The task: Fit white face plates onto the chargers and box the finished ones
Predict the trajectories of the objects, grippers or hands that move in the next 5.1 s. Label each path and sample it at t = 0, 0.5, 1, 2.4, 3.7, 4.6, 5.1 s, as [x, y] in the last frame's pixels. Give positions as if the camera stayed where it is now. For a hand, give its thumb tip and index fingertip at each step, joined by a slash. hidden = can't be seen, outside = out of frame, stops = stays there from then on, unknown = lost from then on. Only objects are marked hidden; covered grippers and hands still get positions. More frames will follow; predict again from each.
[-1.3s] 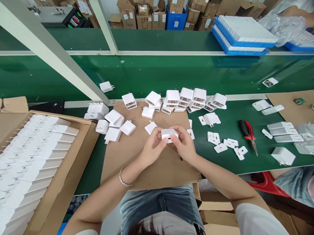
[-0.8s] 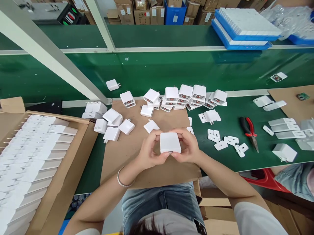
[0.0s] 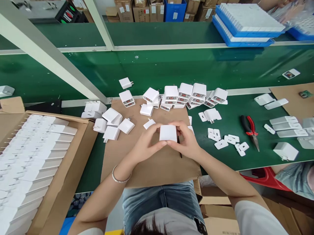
white charger: [168, 133] [160, 134] [150, 124] [145, 126] stops
white charger: [151, 95] [151, 95] [151, 95] [155, 102] [162, 131] [170, 134] [165, 133]
white face plate: [190, 120] [190, 120] hidden [191, 119] [182, 119] [171, 137] [166, 135]
left hand: [168, 141]/[167, 129] [161, 140]/[158, 130] [151, 132]/[149, 118] [156, 108]/[155, 94] [167, 132]/[161, 126] [172, 141]/[170, 132] [163, 134]/[165, 131]
right hand: [166, 142]/[169, 128] [162, 142]/[158, 129] [180, 122]/[178, 119] [193, 122]/[191, 116] [181, 122]/[180, 117] [171, 141]/[165, 132] [169, 140]/[163, 126]

